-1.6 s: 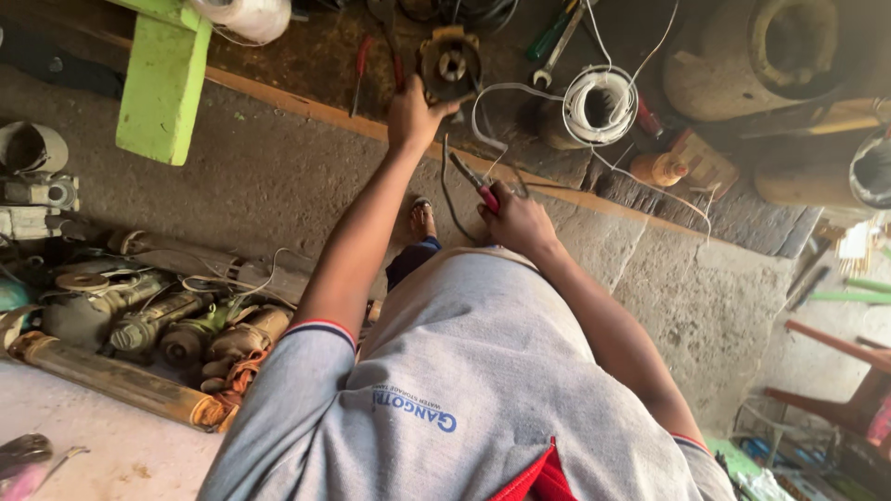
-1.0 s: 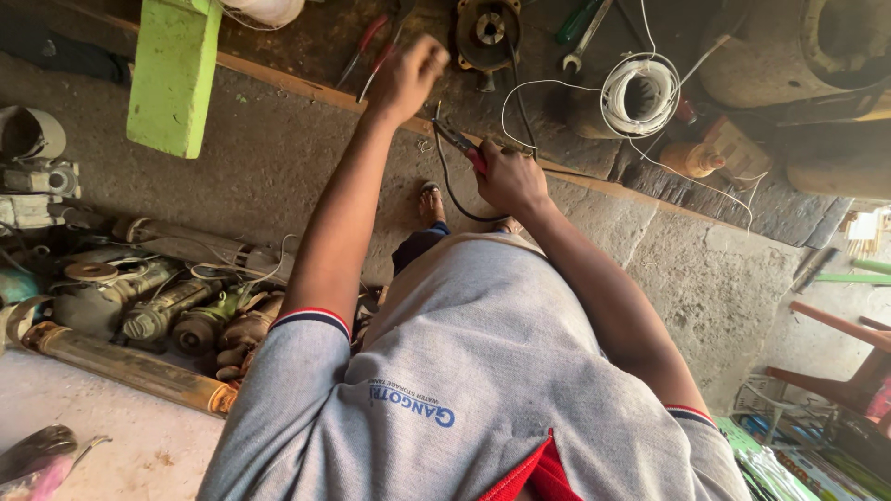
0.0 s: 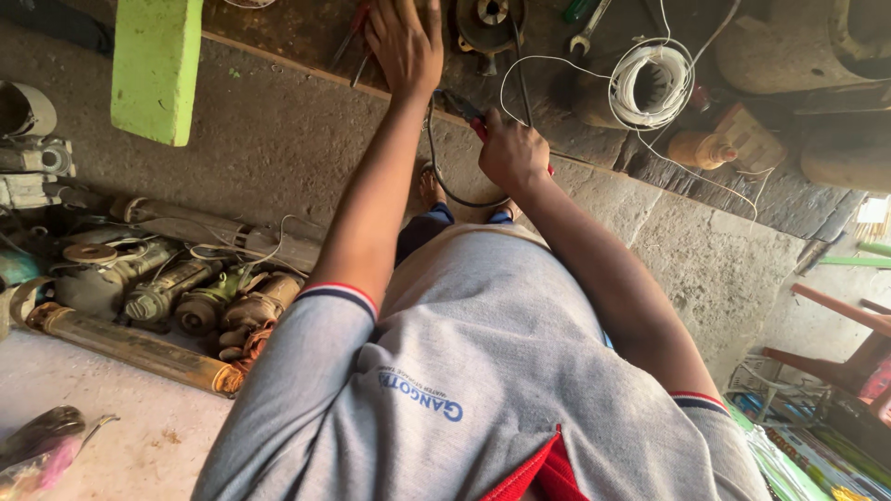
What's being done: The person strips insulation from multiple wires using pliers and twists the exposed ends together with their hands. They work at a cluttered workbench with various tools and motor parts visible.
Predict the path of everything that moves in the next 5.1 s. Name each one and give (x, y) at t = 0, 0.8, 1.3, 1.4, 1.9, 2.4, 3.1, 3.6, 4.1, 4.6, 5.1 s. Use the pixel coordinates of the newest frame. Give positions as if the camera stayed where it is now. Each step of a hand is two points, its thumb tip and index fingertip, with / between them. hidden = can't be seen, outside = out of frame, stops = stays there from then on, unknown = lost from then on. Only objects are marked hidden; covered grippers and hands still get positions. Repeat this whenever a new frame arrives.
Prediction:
red-handled combination pliers: (477, 124) (480, 190) (508, 193) (515, 192) (517, 144) (514, 146) (509, 182) (555, 203) (579, 232) (606, 199) (622, 236)
grey three-core cable: (452, 195) (452, 203) (481, 210) (481, 213) (493, 212) (496, 215) (547, 150) (477, 196) (506, 232) (584, 125) (581, 140)
left hand: outside outside (432, 35)/(430, 39) (479, 88)/(477, 109) (482, 78)/(460, 76) unknown
right hand: (477, 124)/(490, 125) (475, 229)/(473, 220) (511, 220)/(512, 199) (515, 218)/(517, 199) (513, 174)/(520, 155) (514, 169)/(517, 147) (512, 216)/(518, 184) (554, 235)/(558, 203) (565, 261)/(570, 243) (571, 240)/(586, 224) (596, 281)/(603, 259)

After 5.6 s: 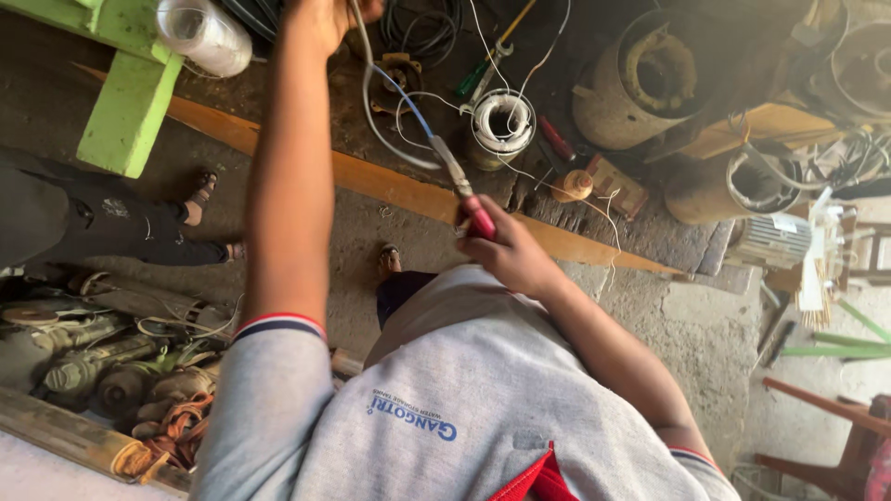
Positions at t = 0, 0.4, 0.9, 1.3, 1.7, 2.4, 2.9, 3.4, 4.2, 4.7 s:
red-handled combination pliers: (471, 205) (534, 217) (488, 177) (446, 164) (439, 169) (473, 208) (425, 165) (466, 178) (430, 177) (439, 223)
grey three-core cable: (390, 146) (418, 197) (385, 224) (366, 214) (362, 196) (347, 168) (356, 196) (326, 163) (350, 188) (345, 154)
right hand: (460, 243)/(462, 221) (525, 226)/(532, 202) (486, 196)/(494, 140) (455, 177)/(462, 148) (434, 182)/(443, 176) (461, 219)/(472, 206) (425, 189)/(433, 140) (455, 184)/(468, 166) (426, 194)/(430, 169) (436, 236)/(441, 223)

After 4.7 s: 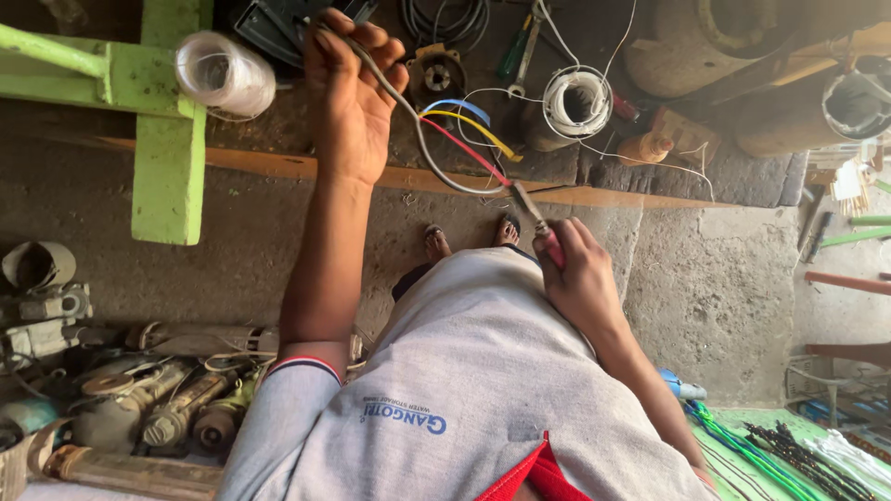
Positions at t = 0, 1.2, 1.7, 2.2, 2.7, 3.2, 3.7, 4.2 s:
red-handled combination pliers: (543, 230) (596, 210) (538, 178) (538, 195) (535, 199) (550, 166) (584, 178) (596, 139)
grey three-core cable: (448, 181) (461, 191) (509, 178) (511, 190) (510, 190) (483, 199) (480, 207) (509, 215)
left hand: (333, 41)/(348, 31) (475, 124)/(446, 138) (512, 173)/(505, 165) (510, 191)/(494, 194) (511, 186)/(495, 196) (493, 168)/(478, 196) (462, 188)/(472, 186) (509, 213)/(510, 194)
right hand: (543, 244)/(545, 229) (584, 230)/(589, 203) (523, 206)/(524, 173) (533, 220)/(537, 193) (518, 221)/(515, 221) (542, 177)/(554, 184) (547, 200)/(546, 196) (533, 167)/(553, 152)

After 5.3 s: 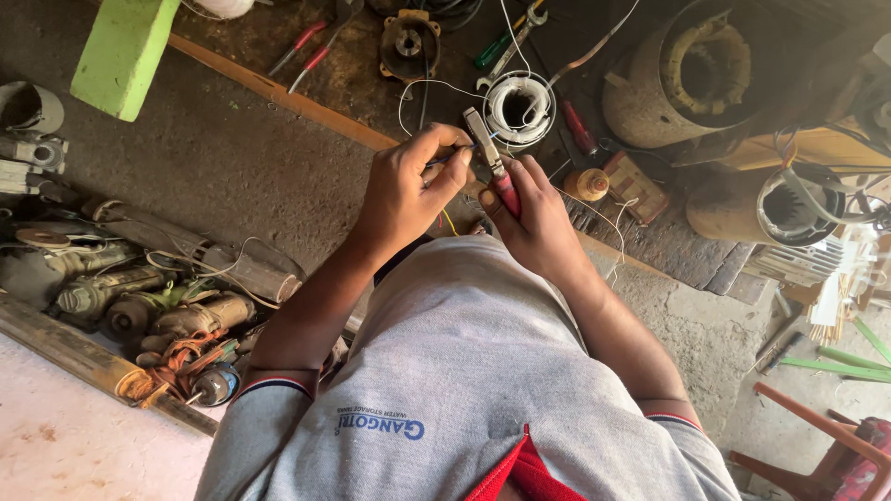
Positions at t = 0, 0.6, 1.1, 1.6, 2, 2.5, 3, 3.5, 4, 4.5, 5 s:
red-handled combination pliers: (497, 170) (508, 186) (527, 200) (544, 176) (553, 162) (509, 160) (478, 147) (443, 111) (459, 120) (442, 133) (419, 114)
grey three-core cable: (448, 174) (475, 187) (497, 184) (487, 163) (471, 181) (455, 188) (409, 143) (398, 128) (403, 127) (401, 132) (393, 112)
left hand: (467, 153)/(466, 141) (523, 208)/(497, 173) (526, 207)/(509, 194) (514, 143)/(478, 157) (481, 129)/(475, 130) (465, 155)/(474, 158) (415, 88)/(437, 103) (412, 77)/(413, 90) (420, 99)/(419, 103) (399, 77)/(407, 66) (399, 90)/(390, 64)
right hand: (484, 195)/(491, 159) (491, 225)/(491, 187) (498, 239)/(506, 195) (521, 203)/(525, 185) (505, 201)/(522, 173) (481, 185)/(503, 160) (464, 164)/(479, 117) (432, 131)/(449, 84) (452, 128)/(463, 112) (427, 151)/(437, 134) (403, 131)/(420, 111)

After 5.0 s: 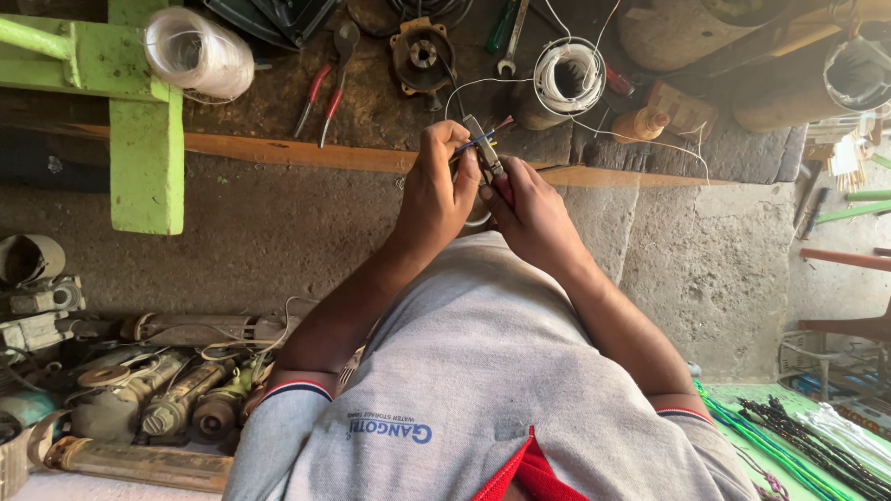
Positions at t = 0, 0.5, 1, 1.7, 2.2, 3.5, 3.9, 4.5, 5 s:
red-handled combination pliers: (494, 167) (496, 158) (502, 171) (548, 162) (564, 142) (523, 146) (582, 106) (505, 179) (502, 177)
grey three-core cable: (471, 174) (473, 162) (476, 172) (472, 181) (493, 170) (488, 172) (492, 167) (474, 161) (465, 160)
left hand: (471, 153)/(458, 132) (501, 180)/(472, 145) (502, 174)/(459, 152) (468, 137)/(474, 109) (488, 158)/(496, 150) (474, 140)/(484, 145) (479, 145)/(489, 155) (472, 150)/(463, 145) (470, 148)/(457, 148)
right hand: (485, 189)/(492, 163) (493, 191)/(494, 164) (490, 206)/(487, 167) (509, 186)/(520, 163) (516, 163)/(537, 135) (507, 164)/(515, 144) (557, 129)/(564, 118) (493, 202)/(498, 186) (491, 202)/(500, 184)

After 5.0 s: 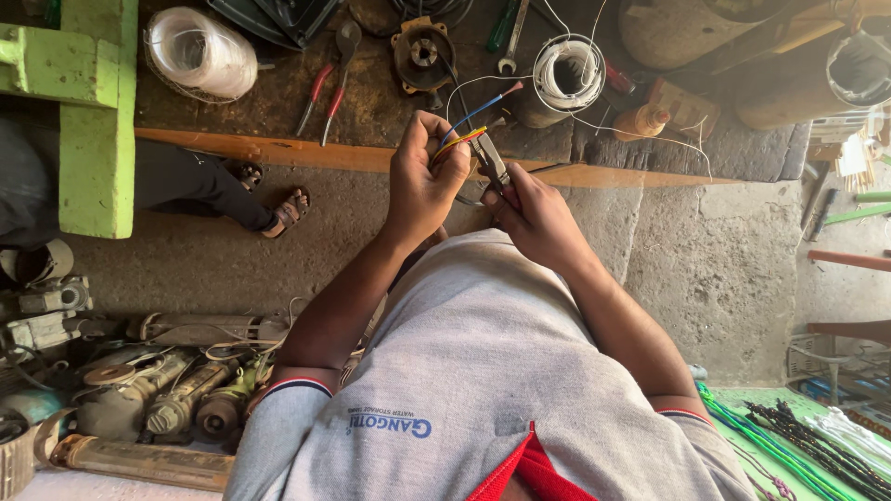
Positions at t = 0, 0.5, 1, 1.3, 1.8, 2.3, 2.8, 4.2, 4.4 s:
red-handled combination pliers: (497, 173) (492, 164) (496, 170) (496, 161) (528, 165) (565, 209) (588, 130) (642, 179) (642, 179)
grey three-core cable: (459, 156) (462, 152) (465, 155) (478, 167) (473, 195) (470, 185) (487, 180) (524, 228) (533, 231)
left hand: (464, 144)/(452, 144) (473, 149)/(460, 143) (478, 152)/(469, 139) (509, 192)/(479, 165) (486, 169)/(469, 171) (453, 133)/(474, 140) (476, 149)/(485, 152) (577, 241)/(569, 236) (583, 248)/(571, 244)
right hand: (486, 198)/(495, 180) (481, 192)/(488, 160) (482, 184)/(493, 165) (497, 200)/(489, 172) (496, 199)/(508, 154) (557, 211)/(556, 187) (562, 149)/(568, 120) (684, 181)/(687, 176) (636, 224)/(641, 203)

